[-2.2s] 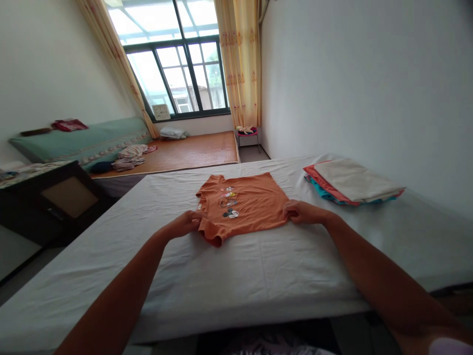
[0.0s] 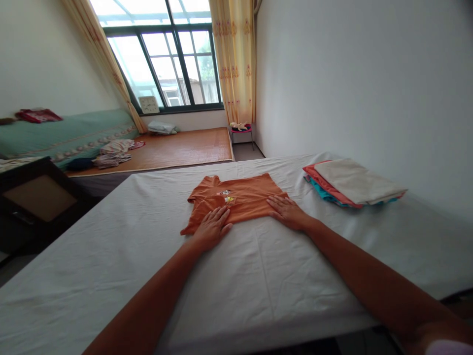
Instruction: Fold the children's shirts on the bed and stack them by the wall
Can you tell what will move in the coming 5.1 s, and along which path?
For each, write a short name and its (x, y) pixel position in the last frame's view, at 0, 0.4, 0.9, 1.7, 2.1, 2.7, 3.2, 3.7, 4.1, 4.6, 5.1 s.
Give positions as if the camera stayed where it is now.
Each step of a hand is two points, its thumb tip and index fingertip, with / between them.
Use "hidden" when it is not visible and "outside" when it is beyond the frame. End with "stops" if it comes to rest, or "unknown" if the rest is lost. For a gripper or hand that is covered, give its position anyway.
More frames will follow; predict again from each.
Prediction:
left hand: (232, 226)/(231, 211) (223, 220)/(223, 209) (214, 215)/(213, 206) (212, 216)/(210, 206) (211, 216)/(209, 207) (199, 190)/(199, 193) (209, 183)/(209, 182) (200, 213)/(210, 205) (190, 215)/(200, 215) (221, 210)/(214, 201) (210, 211)/(198, 204)
right hand: (270, 213)/(266, 201) (273, 209)/(268, 198) (281, 205)/(278, 195) (241, 213)/(235, 204) (263, 187)/(262, 180) (266, 178)/(264, 175) (267, 177)/(264, 177) (283, 190)/(276, 190) (284, 191)/(276, 193) (255, 199)/(253, 191) (267, 192)/(268, 185)

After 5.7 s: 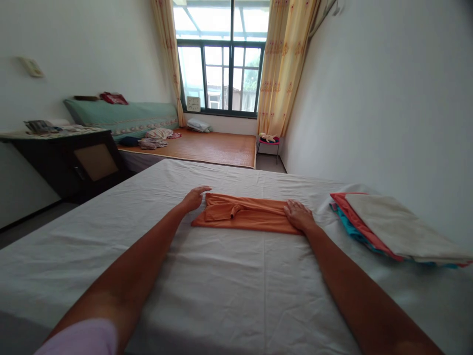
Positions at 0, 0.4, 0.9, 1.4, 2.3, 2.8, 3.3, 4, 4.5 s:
orange children's T-shirt: (252, 214) (250, 213) (253, 214) (254, 213) (238, 212) (226, 212) (226, 212) (226, 212) (232, 212)
left hand: (202, 197)/(211, 191) (206, 191)/(210, 189) (234, 206)/(240, 200) (239, 217)/(244, 209) (201, 184)/(209, 188) (197, 180)/(204, 184) (225, 209)/(223, 200) stops
right hand: (286, 208)/(288, 201) (285, 208)/(287, 202) (286, 208)/(287, 202) (290, 208)/(292, 201) (262, 192)/(266, 192) (232, 176)/(232, 179) (230, 207)/(233, 199) (232, 209)/(228, 198) (246, 205)/(250, 196)

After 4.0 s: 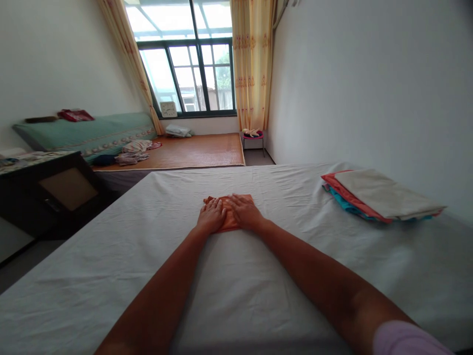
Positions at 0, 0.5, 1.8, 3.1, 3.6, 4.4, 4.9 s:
orange children's T-shirt: (230, 214) (235, 212) (375, 185) (369, 187) (368, 187) (365, 186) (353, 179)
pile of colorful children's shirts: (378, 196) (378, 196) (378, 196) (365, 200) (367, 201) (370, 201) (360, 196)
left hand: (225, 209)/(222, 202) (224, 209)/(222, 202) (213, 204)/(212, 198) (214, 207)/(215, 201) stops
right hand: (235, 210)/(229, 200) (247, 203)/(249, 193) (419, 198)/(410, 201) (421, 195)/(440, 194) unknown

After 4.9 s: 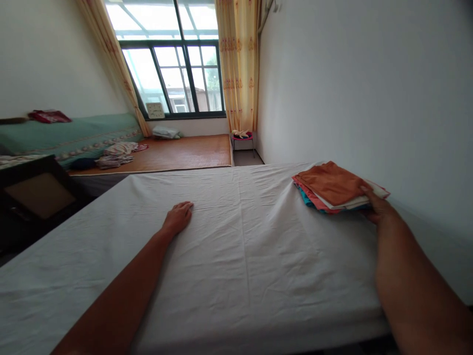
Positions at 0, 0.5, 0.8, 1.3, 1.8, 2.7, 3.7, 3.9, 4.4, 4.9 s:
orange children's T-shirt: (319, 179) (298, 172) (266, 162) (269, 196) (267, 198) hidden (88, 220) (100, 215) (56, 251) (54, 252)
pile of colorful children's shirts: (322, 194) (307, 189) (271, 185) (270, 210) (269, 213) hidden (136, 216) (134, 216) (134, 225) (150, 222)
left hand: (189, 211)/(193, 205) (189, 212)/(193, 206) (189, 213)/(194, 207) (190, 213)/(195, 206) (173, 221)/(180, 213) (100, 205)/(116, 202) (102, 213)/(107, 213) (93, 209)/(96, 209) (116, 232)/(118, 227) (111, 233)/(111, 232)

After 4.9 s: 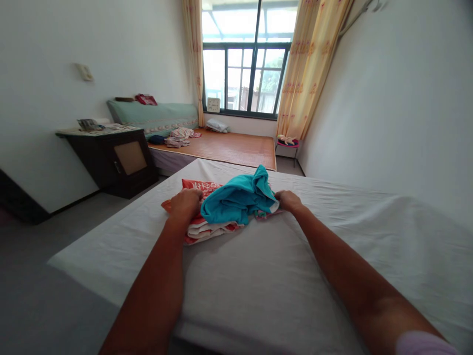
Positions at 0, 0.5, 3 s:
pile of colorful children's shirts: (228, 204) (226, 201) (209, 216)
left hand: (203, 204)/(201, 203) (177, 161)/(178, 159) (183, 168)/(178, 170)
right hand: (276, 205)/(274, 202) (276, 184)/(276, 184) (212, 193)/(205, 190)

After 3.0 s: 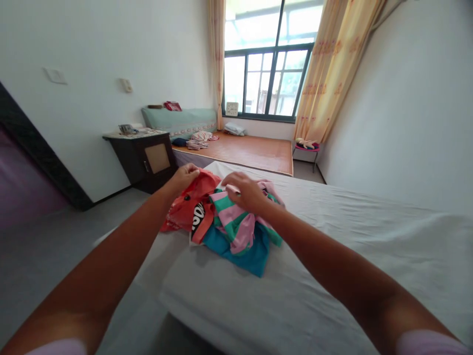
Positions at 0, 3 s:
pile of colorful children's shirts: (225, 217) (224, 187)
left hand: (204, 170)/(200, 172) (211, 196)/(208, 189)
right hand: (229, 195)/(222, 192) (236, 169)/(237, 156)

